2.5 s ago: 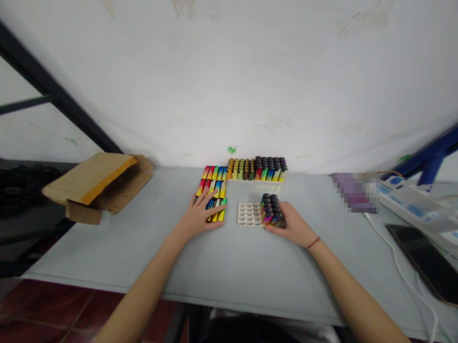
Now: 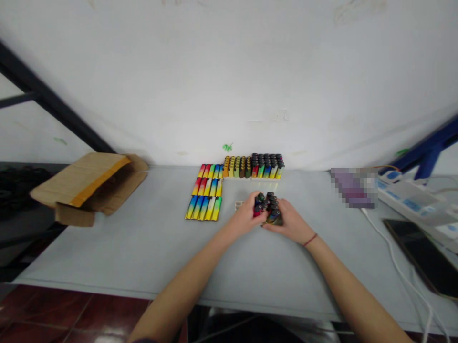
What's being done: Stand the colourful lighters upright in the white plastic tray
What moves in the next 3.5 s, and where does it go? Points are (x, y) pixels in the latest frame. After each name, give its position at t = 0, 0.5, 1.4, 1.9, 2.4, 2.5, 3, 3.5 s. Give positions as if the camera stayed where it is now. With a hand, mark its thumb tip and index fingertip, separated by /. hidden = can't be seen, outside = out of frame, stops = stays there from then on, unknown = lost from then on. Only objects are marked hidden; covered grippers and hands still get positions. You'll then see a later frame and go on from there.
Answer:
bunch of magenta, green and gold lighters: (259, 204) (247, 194) (216, 168) (214, 170) (215, 169) (216, 170) (211, 169) (211, 169)
left hand: (266, 214)/(263, 195) (252, 193)/(244, 180) (221, 167)/(212, 167) (209, 167)/(209, 169) (222, 178)/(220, 167) (222, 176)/(220, 167) (277, 222)/(265, 189) (277, 210)/(272, 191)

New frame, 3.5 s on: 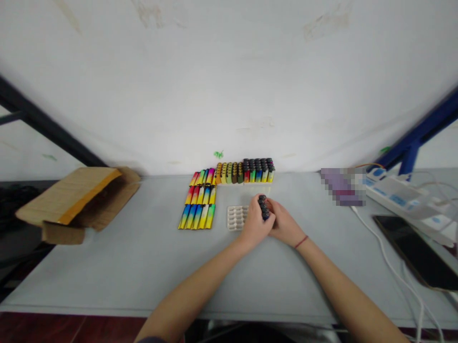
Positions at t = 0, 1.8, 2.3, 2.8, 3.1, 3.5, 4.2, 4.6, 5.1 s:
white plastic tray: (246, 217) (246, 217) (246, 216) (244, 216) (244, 216) (244, 216) (251, 219) (292, 184) (295, 178)
bunch of rainbow lighters: (264, 208) (205, 193) (208, 194) (200, 197) (194, 195) stops
left hand: (270, 214)/(264, 196) (207, 185)/(196, 182) (212, 186)/(196, 180) (208, 195)/(203, 190) (218, 212)/(214, 211) (190, 191)/(187, 193) (191, 191)/(186, 184) (251, 204)/(253, 202) (253, 200)/(254, 193)
right hand: (261, 227)/(262, 199) (255, 230)/(259, 204) (256, 230)/(259, 204) (254, 220)/(256, 200) (235, 199)/(235, 197) (229, 197)/(233, 196) (246, 237)/(246, 213) (292, 191)/(291, 183) (266, 179)/(270, 176)

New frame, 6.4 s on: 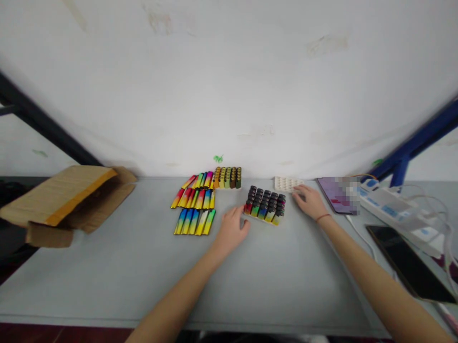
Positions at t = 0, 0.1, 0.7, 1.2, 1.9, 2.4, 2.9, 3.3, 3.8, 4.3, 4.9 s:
white plastic tray: (288, 184) (276, 184) (256, 182) stops
white tray of black-topped lighters: (265, 207) (265, 207) (265, 207) (263, 216) (260, 217) stops
bunch of red and gold lighters: (250, 200) (250, 200) (250, 200) (246, 213) (240, 210) (239, 210) (239, 210) (189, 186) (192, 198) (194, 202) (187, 208)
left hand: (245, 221)/(248, 208) (245, 223)/(248, 211) (257, 224)/(247, 192) (251, 225)/(250, 203) (246, 216)/(245, 199) (247, 214)/(243, 200) (246, 209)/(240, 198) (198, 185)/(194, 184) (197, 199)/(186, 194) (205, 197)/(192, 191) (256, 230)/(255, 199)
right hand: (293, 194)/(291, 189) (284, 192)/(281, 188) (294, 193)/(279, 190) (269, 231)/(272, 201) (266, 233)/(271, 203) (266, 233)/(269, 205) stops

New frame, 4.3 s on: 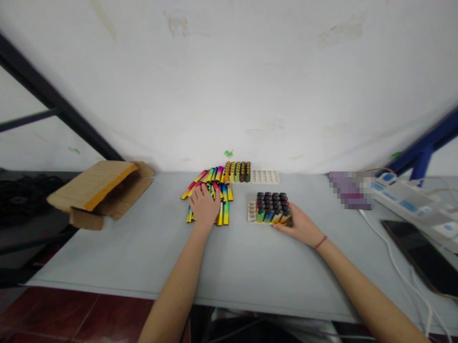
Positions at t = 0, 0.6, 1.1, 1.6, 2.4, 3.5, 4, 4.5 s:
left hand: (216, 190)/(203, 184) (264, 221)/(263, 193) (261, 217)/(263, 196) (262, 218)/(263, 196) (265, 223)/(262, 200) (265, 219)/(257, 201) (269, 223)/(262, 204) (268, 216)/(258, 199)
right hand: (274, 225)/(278, 201) (274, 225)/(277, 201) (274, 225)/(276, 201) (273, 226)/(275, 203) (274, 228)/(275, 203) (275, 228)/(275, 202) (275, 235)/(273, 205) (271, 231)/(274, 204)

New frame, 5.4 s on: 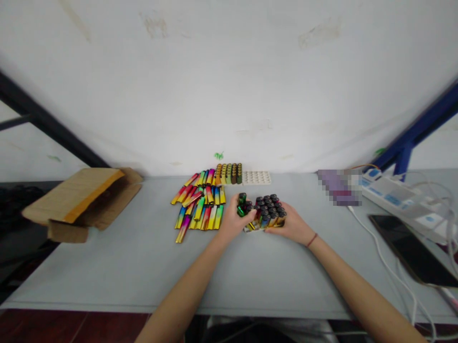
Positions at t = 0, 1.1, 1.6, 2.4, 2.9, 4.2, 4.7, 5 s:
bunch of green and gold lighters: (244, 207) (188, 186) (197, 190) (196, 198) (200, 205) hidden hidden hidden
left hand: (254, 210)/(247, 196) (200, 184)/(192, 182) (206, 184)/(194, 181) (203, 191)/(195, 182) (202, 223)/(194, 196) (219, 218)/(211, 213) (225, 226)/(219, 204) (256, 230)/(247, 197)

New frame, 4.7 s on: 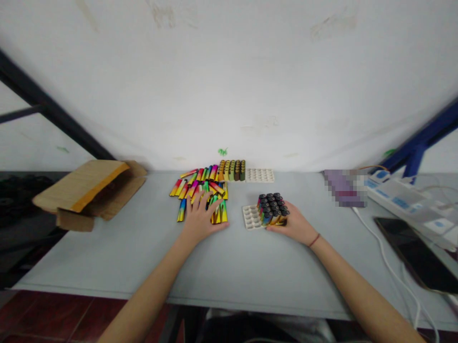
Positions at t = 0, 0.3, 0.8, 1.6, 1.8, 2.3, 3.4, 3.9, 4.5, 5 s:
bunch of blue and gold lighters: (263, 209) (263, 209) (261, 206) (262, 209) (262, 207) (256, 202) (202, 173) stops
left hand: (226, 222)/(221, 200) (258, 228)/(250, 194) (270, 224)/(264, 198) (269, 217)/(265, 199) (267, 213)/(263, 195) (265, 206)/(256, 189) (206, 169)/(198, 169) (207, 174)/(207, 172) (272, 224)/(265, 190) (272, 222)/(271, 192)

